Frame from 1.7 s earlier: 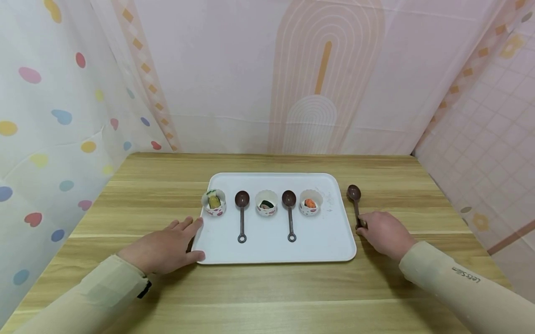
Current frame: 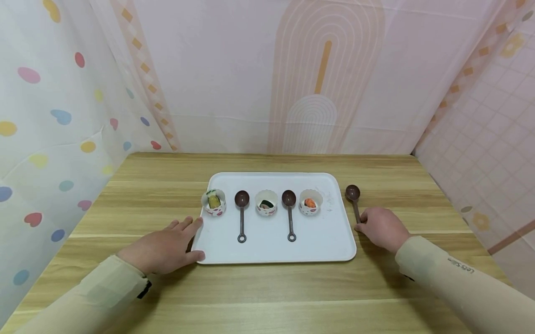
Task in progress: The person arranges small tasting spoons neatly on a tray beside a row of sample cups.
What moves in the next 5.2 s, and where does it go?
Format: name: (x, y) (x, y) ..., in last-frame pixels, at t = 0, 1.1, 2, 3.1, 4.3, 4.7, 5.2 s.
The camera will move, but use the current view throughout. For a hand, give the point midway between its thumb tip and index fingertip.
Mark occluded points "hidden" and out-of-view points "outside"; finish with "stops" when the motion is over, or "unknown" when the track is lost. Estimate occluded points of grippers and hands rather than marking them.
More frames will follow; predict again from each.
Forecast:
dark brown plastic spoon: (354, 201) (351, 199) (344, 198) (334, 205) (329, 207) stops
right hand: (345, 228) (346, 228) (336, 228) (327, 235) stops

